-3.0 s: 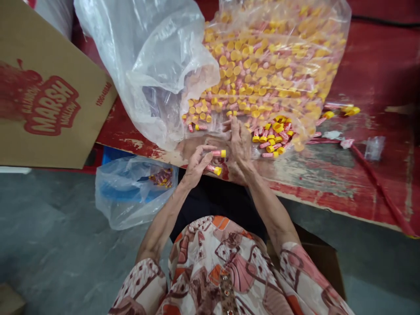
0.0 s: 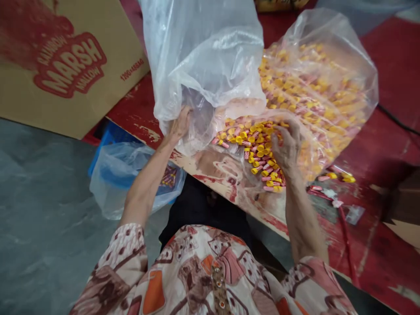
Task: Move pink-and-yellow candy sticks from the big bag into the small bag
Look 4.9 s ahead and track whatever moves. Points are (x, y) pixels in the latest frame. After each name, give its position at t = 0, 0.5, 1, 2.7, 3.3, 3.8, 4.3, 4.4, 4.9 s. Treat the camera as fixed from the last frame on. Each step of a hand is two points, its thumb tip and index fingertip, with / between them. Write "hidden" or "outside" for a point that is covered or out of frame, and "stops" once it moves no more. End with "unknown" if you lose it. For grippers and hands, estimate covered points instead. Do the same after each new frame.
pink candy stick with yellow cap: hidden hidden hidden hidden hidden (188, 113) (198, 120) (204, 128) (236, 186)
pink candy stick with yellow cap: hidden hidden hidden hidden hidden (243, 164) (242, 161) (242, 161) (245, 179)
big clear plastic bag of candy sticks: (308, 105) (308, 118) stops
left hand: (188, 115)/(194, 113) (192, 121)/(197, 117) (202, 120)/(199, 112) (224, 164)/(216, 165) (208, 148)/(206, 144) (191, 104)/(190, 99) (207, 111)/(198, 110) (210, 117)/(202, 116) (243, 177)/(236, 170)
right hand: (274, 134)/(270, 129) (256, 168)/(259, 161) (262, 168)/(260, 163) (243, 163)/(243, 157) (243, 170)/(242, 162) (242, 171)/(239, 164) (242, 166)/(239, 162) (244, 164)/(242, 161) (257, 154)/(245, 162)

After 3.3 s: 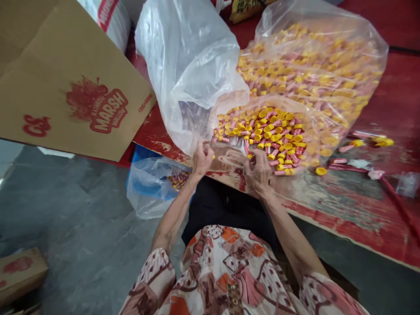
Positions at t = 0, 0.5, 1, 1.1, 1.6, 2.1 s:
pink candy stick with yellow cap: hidden (192, 123) (198, 125) (204, 130) (238, 172) (241, 183)
pink candy stick with yellow cap: hidden (247, 154) (244, 150) (242, 150) (247, 165) (245, 174)
left hand: (210, 146)/(208, 143) (192, 115)/(191, 111) (202, 115)/(196, 117) (205, 119)/(199, 120) (240, 161)/(237, 159) (244, 172)/(238, 169)
right hand: (248, 159)/(245, 152) (247, 160)/(243, 154) (244, 154)/(242, 152) (244, 151)/(243, 150) (250, 138)/(244, 149) (256, 142)/(246, 149)

